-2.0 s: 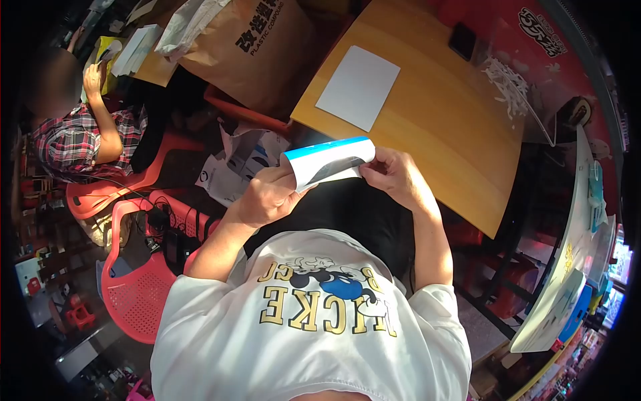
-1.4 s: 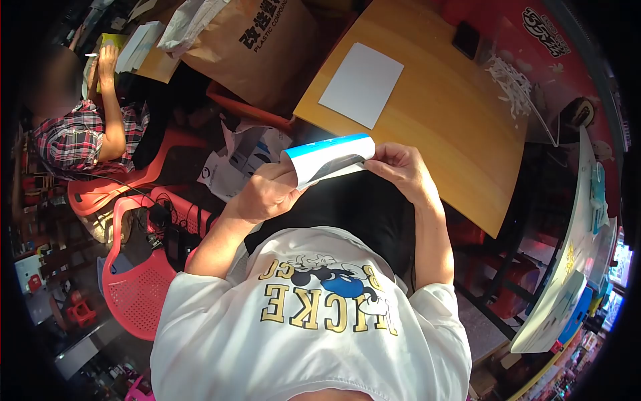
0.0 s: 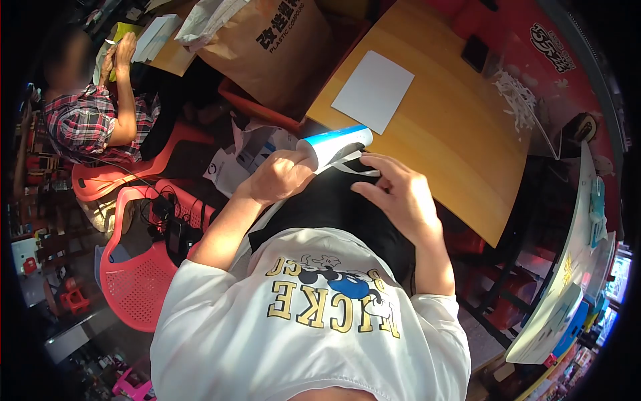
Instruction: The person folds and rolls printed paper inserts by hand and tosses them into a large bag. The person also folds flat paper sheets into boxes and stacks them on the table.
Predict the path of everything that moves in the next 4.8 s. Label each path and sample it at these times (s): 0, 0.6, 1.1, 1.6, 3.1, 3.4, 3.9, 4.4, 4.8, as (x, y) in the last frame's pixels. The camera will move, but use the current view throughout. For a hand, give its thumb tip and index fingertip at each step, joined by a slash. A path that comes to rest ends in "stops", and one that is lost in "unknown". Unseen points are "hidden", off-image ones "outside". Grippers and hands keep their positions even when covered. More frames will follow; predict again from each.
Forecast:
printed umbrella paper insert: (335, 146) (337, 116) (356, 120) (364, 133) (353, 147) (288, 113) hidden hidden hidden
printed umbrella paper insert: (373, 91) (373, 91) (373, 91) (373, 91) (373, 91) (373, 91) (373, 91) (371, 87) (359, 159)
left hand: (309, 169)/(311, 160) (307, 120)/(325, 118) (327, 120)/(342, 117) (336, 133)/(352, 131) (324, 146)/(325, 148) (253, 124)/(260, 130) (207, 18)/(193, 9) (323, 120)/(345, 135) (344, 150)/(360, 131)
right hand: (362, 187)/(367, 163) (548, 98)/(556, 96) (393, 137)/(405, 131) (408, 140)/(413, 146) (381, 160)/(386, 171) (394, 145)/(382, 136) (372, 131)/(383, 105) (395, 124)/(392, 116) (403, 183)/(407, 181)

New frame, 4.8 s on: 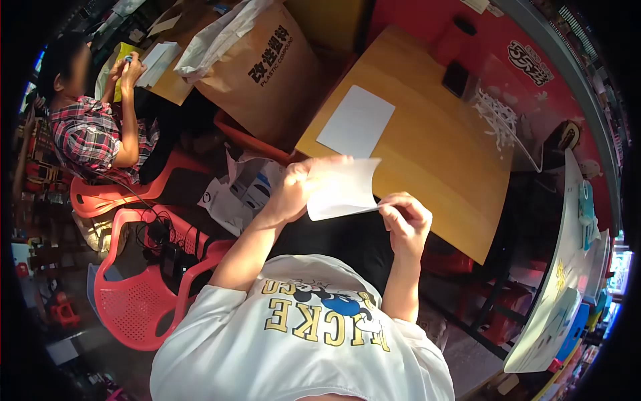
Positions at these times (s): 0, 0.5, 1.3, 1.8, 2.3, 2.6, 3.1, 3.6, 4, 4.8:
printed umbrella paper insert: (343, 187) (345, 231) (338, 212) (346, 188) (339, 177) (339, 176) (334, 174) (333, 176) stops
left hand: (329, 179)/(342, 163) (333, 247)/(352, 232) (311, 225)/(322, 228) (326, 196)/(335, 189) (318, 182)/(327, 180) (317, 181)/(327, 177) (316, 181)/(326, 179) (321, 197)/(316, 193) (326, 205)/(325, 198) (324, 204)/(324, 196)
right hand: (382, 207)/(385, 205) (372, 225)/(370, 226) (370, 220)/(376, 216) (373, 196)/(380, 197) (365, 181)/(374, 182) (365, 178)/(374, 180) (360, 177)/(366, 170) (368, 187)/(370, 184) (369, 194)/(373, 189) (376, 188)/(386, 182)

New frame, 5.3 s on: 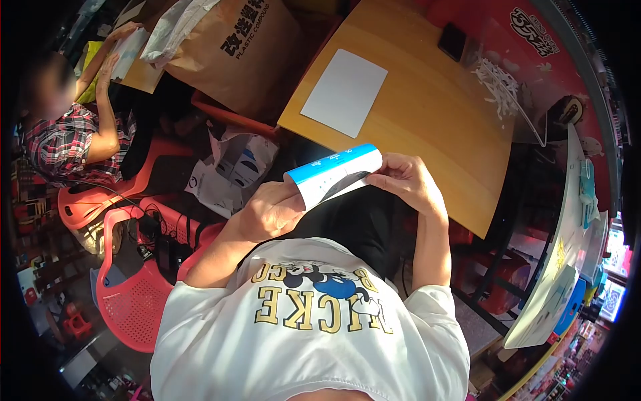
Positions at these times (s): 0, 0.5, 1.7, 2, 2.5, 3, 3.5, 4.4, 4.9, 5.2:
printed umbrella paper insert: (334, 173) (330, 166) (330, 132) (327, 125) (327, 127) (329, 124) (330, 130) (270, 103) hidden hidden
white adhesive backing strip: hidden hidden (512, 61) (490, 58) hidden hidden hidden hidden hidden hidden
left hand: (305, 199)/(318, 191) (303, 187)/(310, 182) (305, 147)/(313, 136) (292, 129)/(307, 121) (295, 132)/(308, 124) (299, 130)/(312, 130) (333, 135)/(325, 129) (233, 114)/(237, 118) (178, 25)/(171, 21) (250, 117)/(259, 114)
right hand: (370, 178)/(371, 175) (368, 176)/(371, 181) (550, 77)/(543, 75) (495, 76)/(494, 69) (369, 141)/(379, 138) (362, 138)/(366, 120) (344, 137)/(351, 134) (359, 137)/(346, 134) (344, 132)/(351, 116) (363, 126)/(360, 120)

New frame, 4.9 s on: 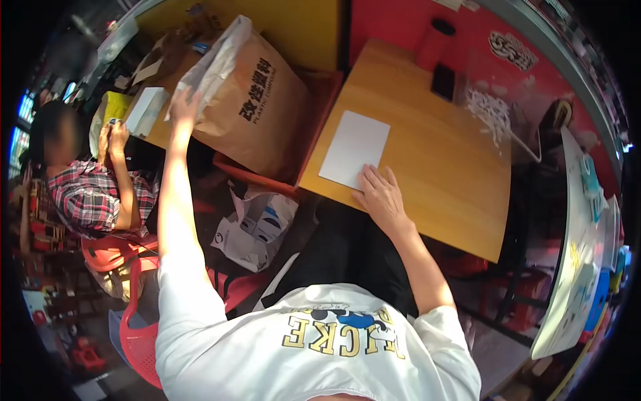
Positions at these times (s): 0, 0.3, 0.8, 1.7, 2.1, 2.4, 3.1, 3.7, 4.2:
printed umbrella paper insert: (355, 149) (358, 158) (359, 223) (365, 223) (359, 229) stops
left hand: (197, 92)/(189, 88) (278, 187)/(285, 183) (339, 216)/(345, 192) (317, 236)/(321, 223) (344, 245)/(351, 244) (349, 244)/(350, 241) (341, 235)/(347, 234) (337, 233)/(347, 231) (341, 233)/(350, 229)
right hand: (360, 190)/(364, 175) (376, 183)/(372, 179) (390, 256)/(393, 248) (399, 228)/(402, 224) (391, 230)/(397, 228) (388, 225)/(394, 223) (385, 228)/(382, 224) stops

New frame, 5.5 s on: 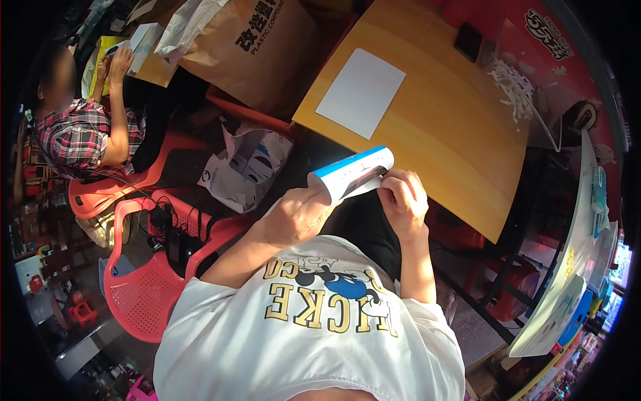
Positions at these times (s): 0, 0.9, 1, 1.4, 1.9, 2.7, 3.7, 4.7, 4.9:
printed umbrella paper insert: (352, 173) (350, 179) (349, 178) (347, 175) (348, 176) (347, 171) (348, 138) (364, 144) (363, 145)
left hand: (331, 199)/(328, 196) (318, 198)/(323, 195) (318, 195)/(325, 192) (320, 195)/(328, 184) (322, 195)/(330, 185) (318, 191)/(329, 180) (315, 136)/(332, 133) (329, 148)/(349, 139) (331, 146)/(349, 141)
right hand: (382, 186)/(385, 184) (381, 191)/(385, 186) (380, 190)/(383, 185) (381, 186)/(385, 183) (380, 189)/(382, 185) (401, 187)/(399, 189) (548, 87)/(558, 82) (411, 156)/(420, 157) (392, 159)/(395, 140)

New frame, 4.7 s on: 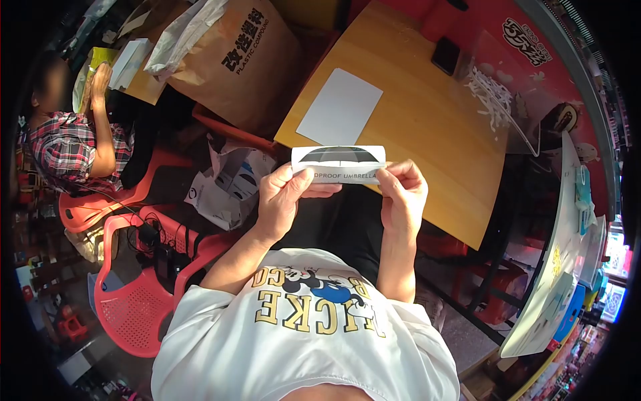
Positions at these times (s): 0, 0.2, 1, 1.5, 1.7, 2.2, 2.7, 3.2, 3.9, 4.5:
printed umbrella paper insert: (339, 164) (338, 165) (336, 170) (327, 174) (311, 178) (160, 45) hidden hidden hidden hidden
printed umbrella paper insert: (340, 107) (340, 107) (340, 107) (340, 107) (340, 107) (340, 107) (321, 120) (333, 184) (325, 183) (320, 182)
left hand: (305, 170)/(325, 160) (307, 168)/(324, 162) (311, 167)/(326, 167) (291, 169)/(297, 170) (274, 174)/(282, 174) (163, 42)/(156, 39) (274, 123)/(302, 136) (311, 197)/(329, 182) (291, 188)/(305, 191) (300, 190)/(309, 188)
right hand: (383, 174)/(393, 174) (365, 177)/(368, 159) (371, 167)/(356, 172) (356, 180)/(356, 195) (344, 183)/(339, 194) (336, 156)/(348, 130) (356, 151)/(353, 147) (371, 175)/(366, 174) (354, 195)/(360, 191) (352, 191)/(354, 186)

